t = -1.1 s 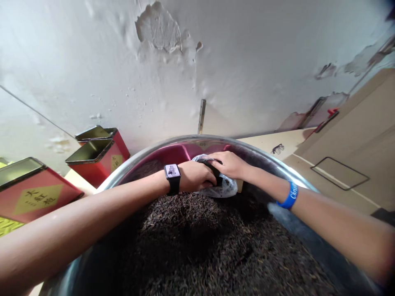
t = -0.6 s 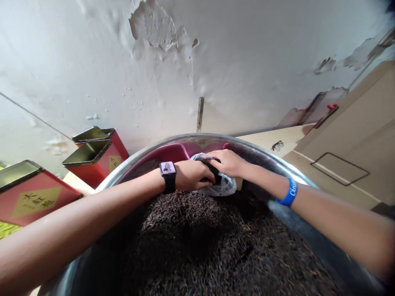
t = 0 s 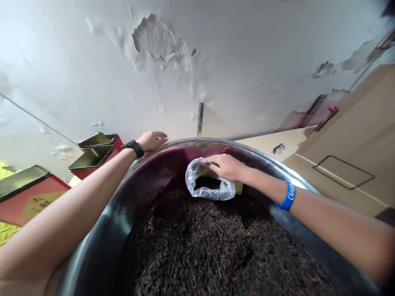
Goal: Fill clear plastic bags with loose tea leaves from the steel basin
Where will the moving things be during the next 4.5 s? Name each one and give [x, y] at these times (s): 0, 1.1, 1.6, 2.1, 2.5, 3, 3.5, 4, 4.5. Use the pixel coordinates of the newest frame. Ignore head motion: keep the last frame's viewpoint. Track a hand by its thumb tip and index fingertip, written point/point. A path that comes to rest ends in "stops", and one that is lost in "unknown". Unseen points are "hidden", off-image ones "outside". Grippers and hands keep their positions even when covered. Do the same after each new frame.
clear plastic bag: [210, 179] [207, 179] [211, 175] [206, 171] [210, 172] [210, 175] [206, 179] [210, 174] [209, 175]
left hand: [169, 140]/[168, 139] [194, 170]/[204, 156] [194, 165]/[200, 155] [194, 166]/[199, 157] [192, 163]/[197, 156] [192, 163]/[196, 156] [193, 164]/[196, 157] [192, 161]/[194, 156] [193, 160]/[192, 158]
right hand: [209, 165]/[201, 163] [207, 165]/[204, 157] [232, 280]/[203, 243] [204, 188]/[197, 189] [194, 219]/[188, 212] [218, 243]/[206, 235] [206, 174]/[200, 173] [212, 164]/[207, 157] [212, 162]/[208, 162]

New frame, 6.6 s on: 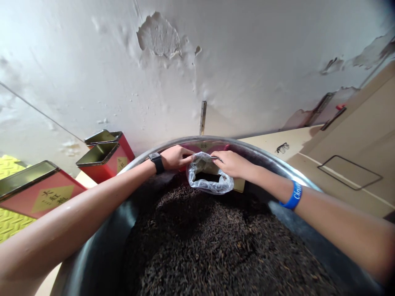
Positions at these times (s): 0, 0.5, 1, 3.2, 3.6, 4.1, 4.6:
right hand: [214, 160]/[208, 160] [214, 161]/[208, 160] [213, 161]/[209, 160] [201, 204]/[189, 205] [194, 211]/[189, 208] [230, 261]/[215, 255] [206, 178]/[198, 175]

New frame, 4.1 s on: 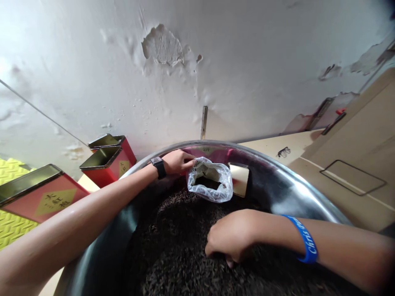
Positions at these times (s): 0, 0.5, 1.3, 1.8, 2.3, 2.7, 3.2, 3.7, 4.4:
left hand: [196, 163]/[199, 162] [196, 163]/[199, 164] [196, 163]/[199, 162] [196, 163]/[197, 165] [197, 163]/[198, 164] [198, 163]/[195, 166] [198, 164]/[195, 167] [197, 164]/[197, 164] [195, 165]/[193, 168]
right hand: [233, 269]/[217, 262] [208, 182]/[199, 179] [228, 267]/[216, 268] [209, 170]/[201, 168] [212, 168]/[206, 166] stops

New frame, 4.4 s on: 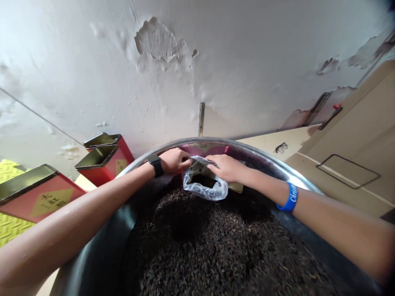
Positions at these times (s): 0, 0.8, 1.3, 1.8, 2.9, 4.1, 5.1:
right hand: [209, 166]/[202, 163] [209, 166]/[202, 163] [192, 246]/[174, 225] [219, 280]/[206, 270] [204, 177]/[199, 175] [204, 178]/[195, 176] unknown

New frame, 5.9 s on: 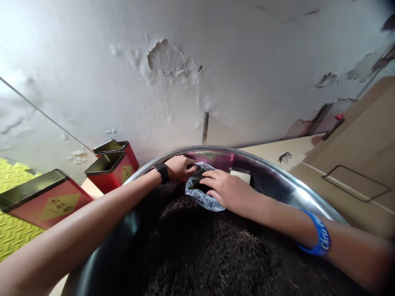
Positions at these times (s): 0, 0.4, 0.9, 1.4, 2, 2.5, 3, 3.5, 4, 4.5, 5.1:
clear plastic bag: [203, 188] [208, 186] [208, 186] [206, 187] [206, 186] [207, 187] [207, 186] [209, 179] stops
handful of dark tea leaves: hidden hidden [211, 251] [207, 182] [207, 183] [206, 180] [208, 174] [207, 170] stops
left hand: [196, 167]/[193, 171] [197, 167]/[194, 170] [197, 167]/[195, 170] [197, 167]/[193, 170] [197, 167]/[194, 171] [198, 167]/[195, 169] [200, 165]/[202, 162] [204, 175]/[204, 170] [204, 173]/[205, 173] stops
right hand: [207, 193]/[199, 188] outside/[219, 278] [220, 257]/[205, 262] [211, 185]/[202, 182] [211, 185]/[203, 182] [211, 181]/[202, 178] [210, 178]/[204, 172] [213, 175]/[207, 168] [214, 174]/[207, 167] [213, 176]/[207, 171] [212, 174]/[207, 171]

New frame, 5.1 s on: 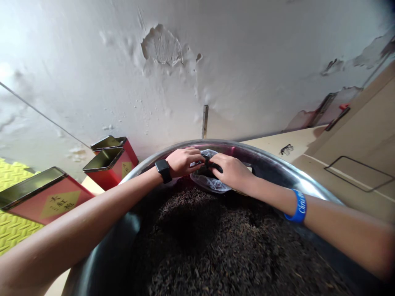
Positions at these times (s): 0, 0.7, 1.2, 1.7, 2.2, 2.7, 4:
right hand: [212, 168]/[208, 165] [214, 168]/[208, 168] [214, 170]/[209, 172] [212, 170]/[209, 171] [211, 171]/[209, 172] [212, 172]/[211, 175] [214, 171]/[211, 174]

